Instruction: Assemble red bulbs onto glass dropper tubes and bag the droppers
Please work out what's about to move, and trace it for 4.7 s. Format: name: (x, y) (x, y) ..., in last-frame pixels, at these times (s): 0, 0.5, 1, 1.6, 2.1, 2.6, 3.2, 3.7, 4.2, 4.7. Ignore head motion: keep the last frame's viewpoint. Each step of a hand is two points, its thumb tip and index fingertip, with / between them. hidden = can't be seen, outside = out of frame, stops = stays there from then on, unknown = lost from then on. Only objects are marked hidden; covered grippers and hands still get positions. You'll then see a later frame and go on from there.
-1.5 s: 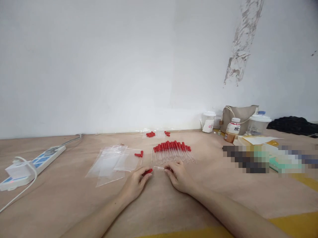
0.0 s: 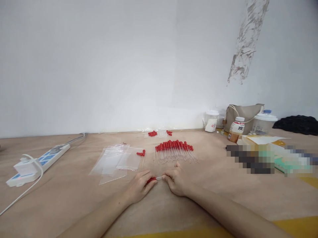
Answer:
red rubber bulb: (152, 179) (164, 154) (182, 147) hidden hidden hidden hidden hidden hidden hidden
clear glass dropper tube: (160, 178) (170, 161) hidden hidden hidden hidden hidden hidden hidden hidden
red rubber bulb: (140, 154) (140, 154) (140, 154) (140, 154) (140, 152) (143, 167) (148, 173) (151, 178) (150, 178) (149, 181)
clear glass dropper tube: hidden hidden hidden hidden hidden (162, 157) (159, 171) (158, 177) (159, 177) (158, 179)
left hand: (156, 180)/(156, 182) (144, 167)/(146, 162) (143, 167)/(145, 163) (138, 157)/(141, 156) (142, 154)/(142, 154) (148, 169)/(146, 167) (150, 173)/(152, 174) (152, 177)/(155, 181) (154, 179)/(154, 182) (155, 180)/(155, 183)
right hand: (164, 175)/(165, 182) (173, 163)/(173, 167) (179, 147)/(181, 152) (159, 154)/(160, 156) (156, 153)/(157, 154) (164, 158)/(161, 159) (167, 171)/(163, 173) (167, 173)/(160, 175) (166, 176)/(162, 178) (162, 178)/(163, 183)

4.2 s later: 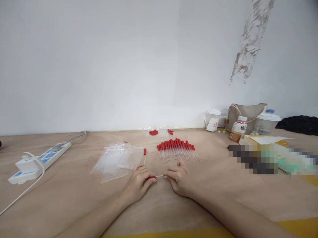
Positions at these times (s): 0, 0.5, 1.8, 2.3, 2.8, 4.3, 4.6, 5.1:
red rubber bulb: (153, 177) (152, 180) (193, 148) hidden hidden hidden hidden hidden
red rubber bulb: (145, 151) (145, 151) (145, 151) (145, 151) (145, 148) (154, 171) stops
left hand: (156, 178)/(156, 181) (157, 179)/(157, 182) (143, 169)/(144, 168) (140, 154)/(141, 155) (147, 148)/(146, 145) (151, 174)/(154, 166) (152, 173)/(155, 166) (155, 170)/(158, 169)
right hand: (168, 175)/(163, 177) (164, 177)/(165, 183) (189, 148)/(190, 151) (153, 158)/(156, 158) (154, 159)/(154, 154) (172, 169)/(168, 170) (171, 171)/(164, 171) (167, 175)/(164, 181)

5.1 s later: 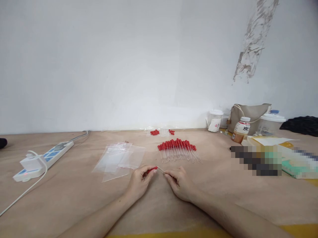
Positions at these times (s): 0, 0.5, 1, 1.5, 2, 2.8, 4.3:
red rubber bulb: (153, 169) (154, 175) (155, 181) (156, 171) (160, 148) stops
clear glass dropper tube: (162, 171) (163, 175) (164, 180) (166, 174) (162, 166) (158, 156) (158, 156)
clear zip bag: (132, 157) (132, 157) (132, 157) (132, 157) (132, 157) (132, 161) (161, 180)
left hand: (155, 170)/(158, 169) (157, 175)/(159, 177) (159, 182)/(161, 183) (153, 172)/(155, 162) (134, 163)/(134, 159) (138, 164)/(140, 164) (150, 186)/(157, 173)
right hand: (168, 175)/(165, 181) (171, 176)/(168, 181) (169, 179)/(168, 184) (172, 174)/(172, 178) (163, 151)/(165, 156) (164, 160)/(168, 166) (175, 189)/(175, 193)

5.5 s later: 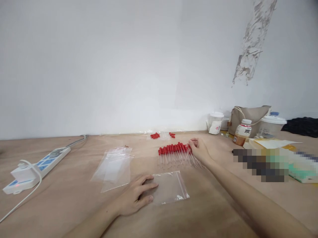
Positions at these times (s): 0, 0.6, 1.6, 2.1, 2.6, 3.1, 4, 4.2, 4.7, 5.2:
glass dropper with red bulb: (191, 151) (191, 172) (176, 191) stops
glass dropper with red bulb: hidden hidden hidden (190, 146) (194, 170) (185, 178) (174, 186) stops
glass dropper with red bulb: hidden hidden hidden hidden hidden hidden hidden hidden (200, 168) (180, 181)
left hand: (151, 199)/(159, 186) (156, 197)/(161, 180) (155, 196)/(160, 182) (156, 197)/(162, 185) (155, 196)/(162, 185) (156, 196)/(161, 181) (156, 197)/(161, 187) (155, 195)/(161, 187) (156, 196)/(161, 186) (155, 196)/(160, 179)
right hand: (189, 141)/(189, 141) (192, 163)/(195, 165) (181, 143)/(181, 141) (190, 136)/(189, 136) (199, 161)/(203, 163) (190, 176)/(192, 175) (182, 144)/(184, 143) (181, 144)/(182, 144) (206, 156)/(209, 156) (189, 174)/(191, 173)

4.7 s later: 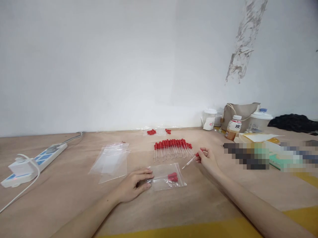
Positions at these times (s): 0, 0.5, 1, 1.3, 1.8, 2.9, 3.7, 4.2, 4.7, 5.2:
glass dropper with red bulb: (192, 159) (172, 171) (166, 173) stops
glass dropper with red bulb: hidden hidden hidden hidden (192, 141) (173, 166) (166, 170) stops
glass dropper with red bulb: hidden hidden hidden hidden hidden hidden hidden (187, 146) (193, 149) (186, 160)
left hand: (150, 185)/(156, 177) (150, 185)/(154, 170) (150, 185)/(155, 175) (150, 186)/(154, 178) (150, 185)/(154, 174) (150, 185)/(155, 172) (150, 185)/(157, 177) (149, 185)/(157, 175) stops
right hand: (198, 149)/(201, 149) (182, 166)/(184, 165) (186, 154)/(184, 153) (183, 139)/(183, 138) (192, 136)/(191, 134) (176, 163)/(175, 163) (187, 151)/(187, 150) (184, 141)/(184, 142) (195, 138)/(196, 137) (189, 153)/(192, 153)

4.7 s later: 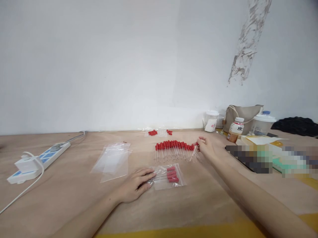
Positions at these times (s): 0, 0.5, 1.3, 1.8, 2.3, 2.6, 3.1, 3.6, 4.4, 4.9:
clear zip bag: (166, 177) (166, 176) (167, 176) (166, 181) (156, 188) (143, 159) (138, 154) stops
glass dropper with red bulb: (169, 180) (169, 180) (169, 180) (167, 188) hidden hidden hidden hidden hidden hidden
glass dropper with red bulb: (167, 177) (167, 177) (167, 177) (167, 185) hidden hidden hidden hidden hidden hidden
glass dropper with red bulb: (167, 173) (167, 173) (167, 173) (167, 181) hidden hidden hidden hidden hidden hidden
glass dropper with red bulb: (194, 151) (187, 161) (171, 173) (167, 178) hidden hidden hidden hidden hidden hidden
clear zip bag: (115, 166) (115, 166) (115, 166) (115, 166) (115, 166) (115, 166) (115, 164) (122, 166) (165, 181) (166, 181)
glass dropper with red bulb: hidden (195, 152) (195, 152) (195, 152) (195, 152) (195, 152) (195, 152) (193, 155) (187, 162) (187, 163)
left hand: (150, 184)/(158, 175) (150, 184)/(158, 174) (151, 184)/(157, 172) (147, 182)/(157, 175) (164, 215)/(171, 189) (145, 168)/(152, 164) (120, 162)/(111, 159) (127, 161)/(133, 154) (158, 187)/(165, 179) (158, 187)/(166, 179)
right hand: (197, 139)/(197, 139) (190, 154)/(193, 154) (178, 171)/(176, 170) (179, 165)/(180, 168) (177, 174)/(179, 179) (192, 158)/(192, 163) (200, 148)/(202, 149) unknown

